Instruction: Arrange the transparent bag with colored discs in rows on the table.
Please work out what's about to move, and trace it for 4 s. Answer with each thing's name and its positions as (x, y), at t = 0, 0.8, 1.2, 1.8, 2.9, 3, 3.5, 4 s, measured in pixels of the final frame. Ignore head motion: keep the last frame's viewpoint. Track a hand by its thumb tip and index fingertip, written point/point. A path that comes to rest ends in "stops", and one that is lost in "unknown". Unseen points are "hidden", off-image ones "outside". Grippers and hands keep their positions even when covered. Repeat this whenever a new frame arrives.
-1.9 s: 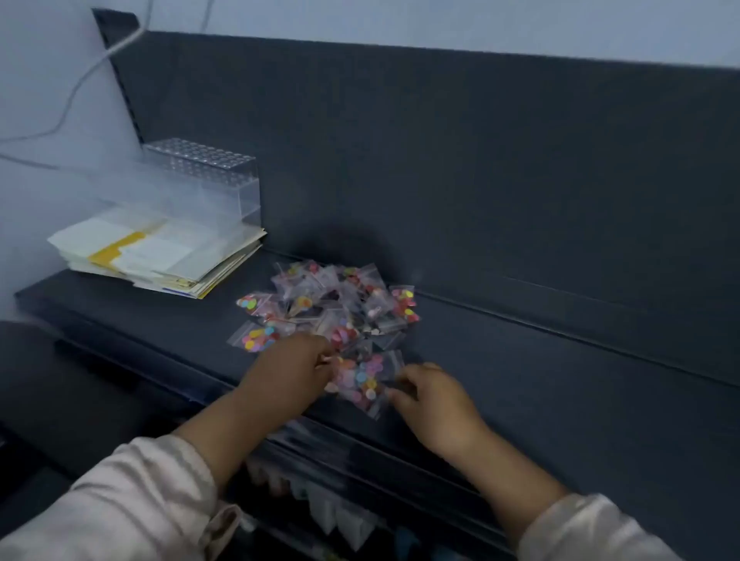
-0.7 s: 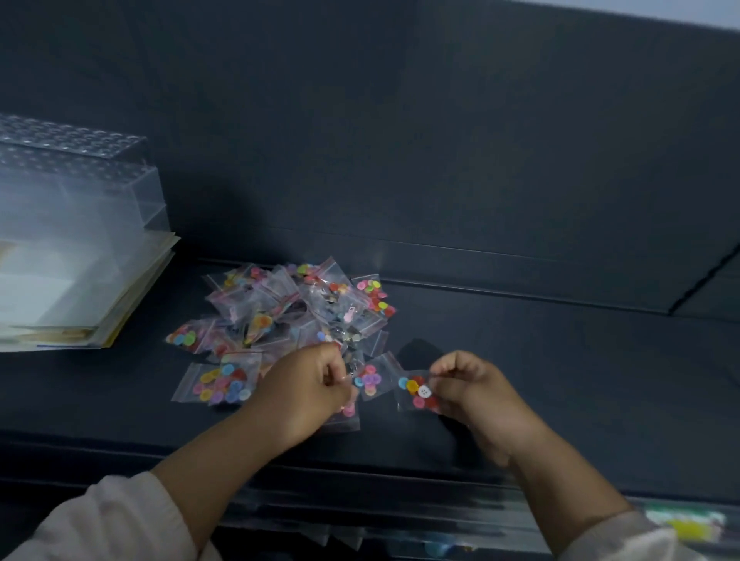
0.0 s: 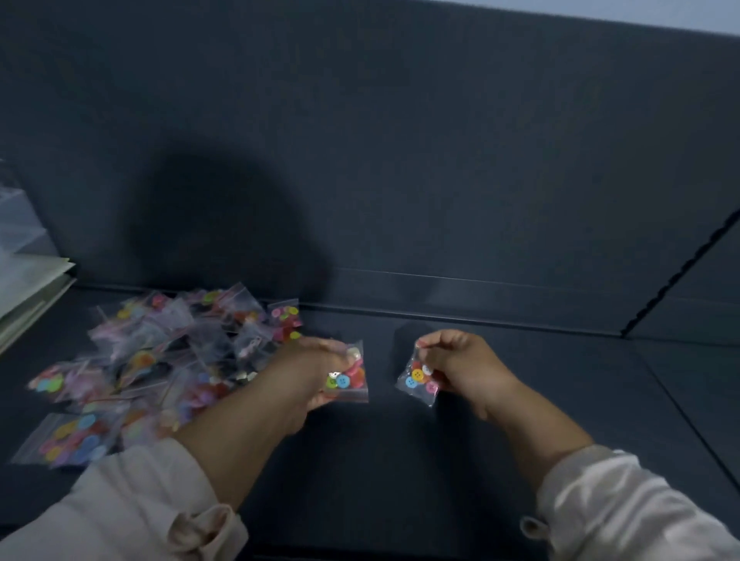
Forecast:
clear bag of red, white and green buttons: (347, 374) (396, 335) (384, 343) (358, 335) (362, 329) stops
clear bag of blue, orange and red buttons: (421, 377) hidden hidden (417, 347) (399, 335) stops
clear bag of red, pink and yellow buttons: (289, 333) (289, 333) (289, 333) (289, 333) (289, 333) (289, 333) (289, 333) (274, 348)
clear bag of pink and green buttons: (284, 315) (284, 315) (284, 315) (284, 315) (284, 315) (284, 315) (284, 315) (291, 331)
left hand: (356, 360)/(350, 349) (395, 323)/(388, 321) (378, 363)/(373, 356) (361, 364)/(367, 327) (385, 368)/(373, 314) (383, 365)/(371, 310) (281, 354)/(259, 342) (261, 369)/(252, 353)
right hand: (418, 353)/(414, 347) (404, 340)/(402, 333) (395, 330)/(398, 329) (419, 361)/(411, 328) (399, 359)/(398, 320) (398, 357)/(397, 320) (304, 337)/(294, 309) (300, 367)/(292, 345)

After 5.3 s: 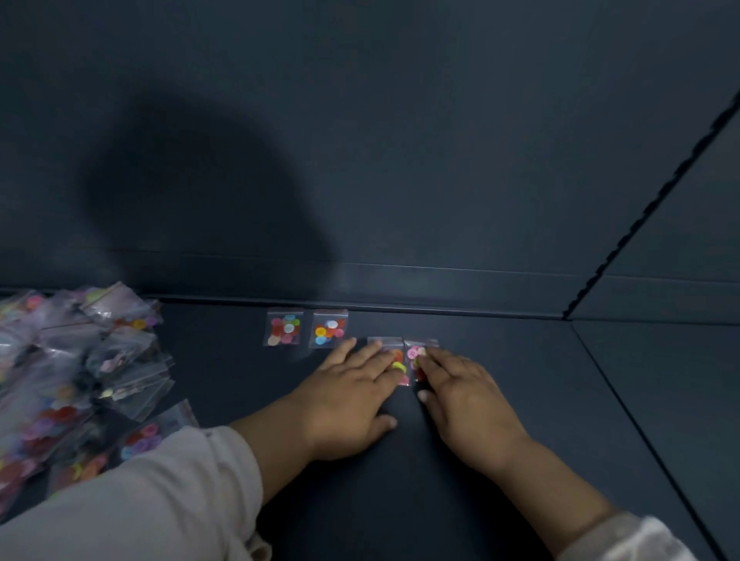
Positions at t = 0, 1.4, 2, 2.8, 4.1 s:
clear bag of red, pink and yellow buttons: (391, 361) (370, 329) stops
clear bag of pink and green buttons: (419, 355) (404, 329) (416, 335) stops
clear bag of orange and purple buttons: hidden hidden (112, 304) (128, 288) (333, 331)
clear bag of yellow, white and pink buttons: hidden hidden hidden (113, 296) (306, 315)
left hand: (400, 411)/(409, 352) (388, 395)/(379, 319) (106, 317)/(101, 291) (105, 291)/(110, 285) (319, 329)/(316, 323)
right hand: (420, 384)/(416, 346) (389, 359)/(395, 314) (177, 312)/(191, 297) (158, 288)/(155, 291) (335, 324)/(344, 321)

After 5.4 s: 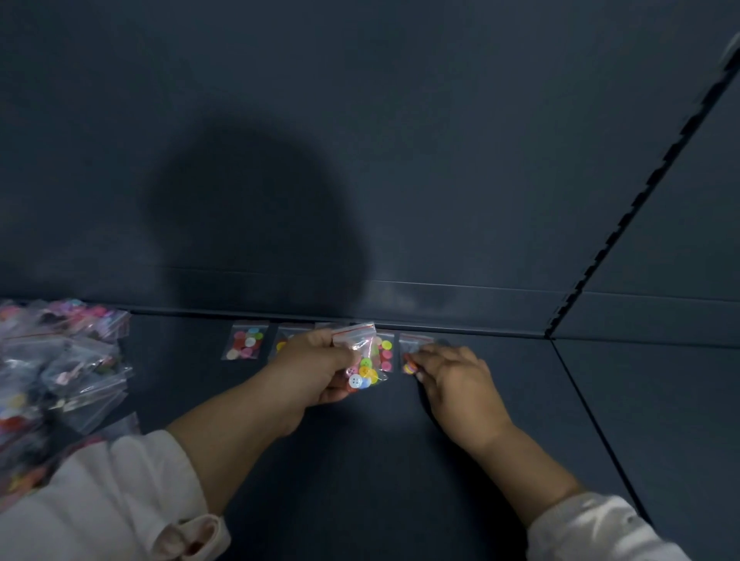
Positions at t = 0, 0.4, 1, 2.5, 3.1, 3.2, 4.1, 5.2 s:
clear bag of yellow, white and pink buttons: (360, 357) (386, 353) (470, 359) hidden (458, 359) stops
clear bag of pink buttons: (95, 317) (95, 317) (95, 317) (95, 317) (95, 317) (95, 317) (93, 316) (118, 322)
clear bag of purple and pink buttons: hidden hidden hidden hidden outside outside outside (51, 318)
left hand: (357, 354)/(364, 345) (384, 349)/(390, 341) (419, 367)/(422, 356) (409, 396)/(407, 332) (157, 361)/(152, 307) (103, 357)/(102, 308) (3, 310)/outside (87, 303)/(96, 298)
right hand: (419, 374)/(409, 361) (414, 342)/(408, 342) (479, 360)/(485, 349) (425, 363)/(426, 338) (187, 358)/(194, 320) (144, 357)/(155, 320) (100, 321)/(101, 321) (120, 304)/(106, 298)

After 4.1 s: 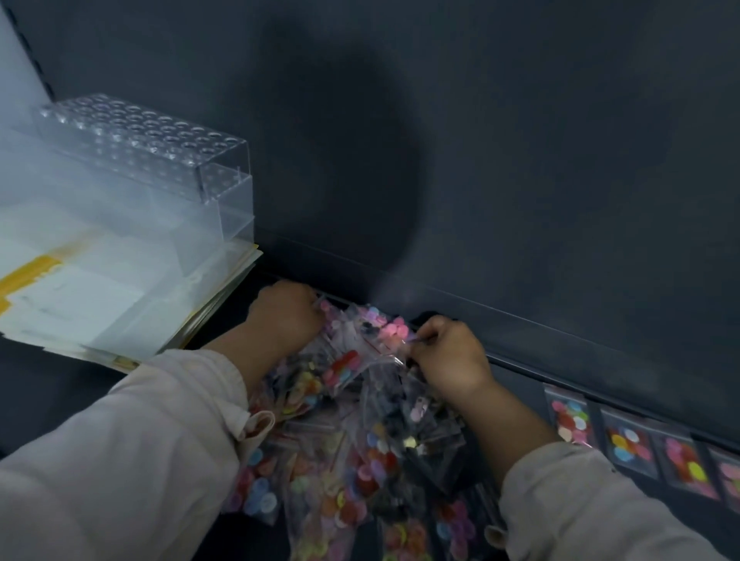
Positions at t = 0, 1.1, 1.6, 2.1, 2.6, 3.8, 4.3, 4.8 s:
clear bag of pink buttons: (395, 334) (553, 404) outside outside outside hidden outside outside
clear bag of purple and pink buttons: (323, 308) (500, 383) (731, 476) outside outside outside outside outside
left hand: (325, 307)/(312, 316) (511, 368)/(511, 360) outside outside outside outside outside outside
right hand: (407, 343)/(411, 346) (556, 384)/(567, 383) outside outside outside outside outside outside

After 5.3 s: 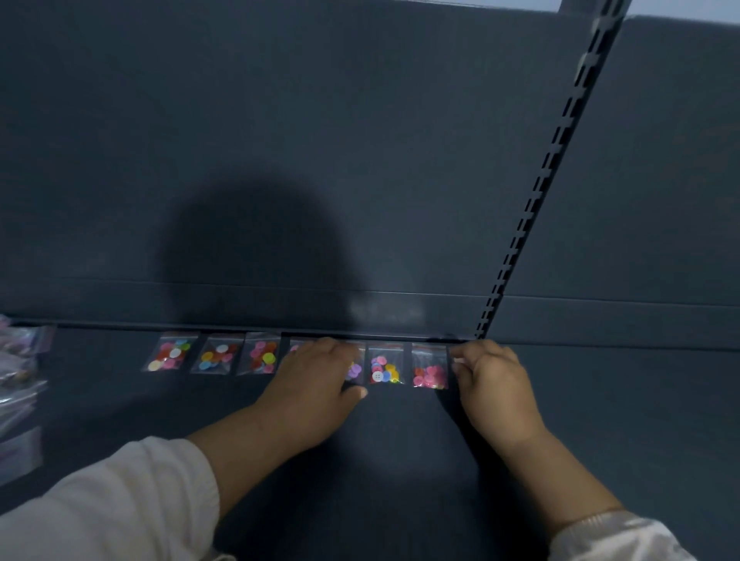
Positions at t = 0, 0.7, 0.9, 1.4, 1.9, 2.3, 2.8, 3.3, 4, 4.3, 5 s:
clear bag of purple and pink buttons: (458, 361) (471, 370) stops
clear bag of pink, orange and green buttons: hidden outside outside outside outside outside (81, 454) (106, 446) (127, 413) (138, 403) (142, 403)
clear bag of pink, purple and blue buttons: outside outside outside outside (19, 462) (47, 443) (120, 424) (187, 406) (180, 404) (176, 399) (184, 398)
left hand: (367, 381)/(362, 352) (188, 375)/(180, 338) (81, 380)/(73, 340) outside outside outside (81, 426)/(62, 431) (83, 418)/(86, 425) (96, 462)/(153, 403) (111, 465)/(157, 385) (109, 457)/(161, 384)
right hand: (465, 367)/(454, 356) (245, 368)/(241, 361) (156, 373)/(156, 356) outside (4, 460)/outside (21, 458)/(40, 445) (88, 455)/(63, 423) (156, 456)/(160, 407) (126, 463)/(163, 399) (115, 465)/(164, 393) (123, 460)/(164, 394)

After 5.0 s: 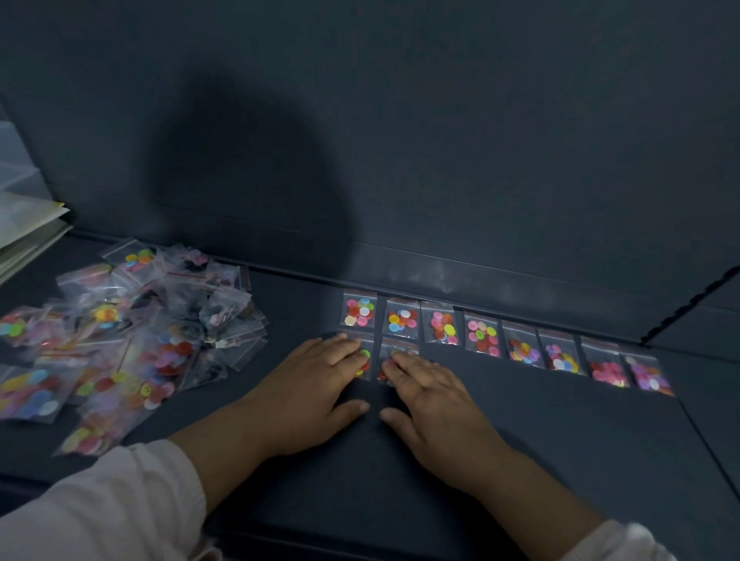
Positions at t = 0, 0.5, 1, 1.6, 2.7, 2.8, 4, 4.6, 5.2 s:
clear bag of red, orange and white buttons: (170, 355) (170, 355) (170, 355) (156, 344) (180, 348) (223, 343) (444, 379) (467, 404) (467, 388)
clear bag of yellow and orange buttons: (16, 390) (16, 390) (16, 390) (25, 388) (78, 301) (146, 304) (380, 350) (456, 357) (502, 395)
left hand: (369, 404)/(374, 342) (332, 378)/(332, 329) (121, 378)/(121, 350) outside (64, 303)/(49, 304) (137, 305)/(119, 307) (386, 338)/(380, 300) (453, 354)/(452, 350) (463, 394)/(471, 390)
right hand: (385, 410)/(380, 351) (349, 390)/(345, 335) (172, 384)/(174, 354) (135, 401)/(95, 392) (184, 334)/(183, 338) (232, 330)/(232, 334) (450, 388)/(436, 375) (466, 358)/(474, 369) (534, 398)/(520, 371)

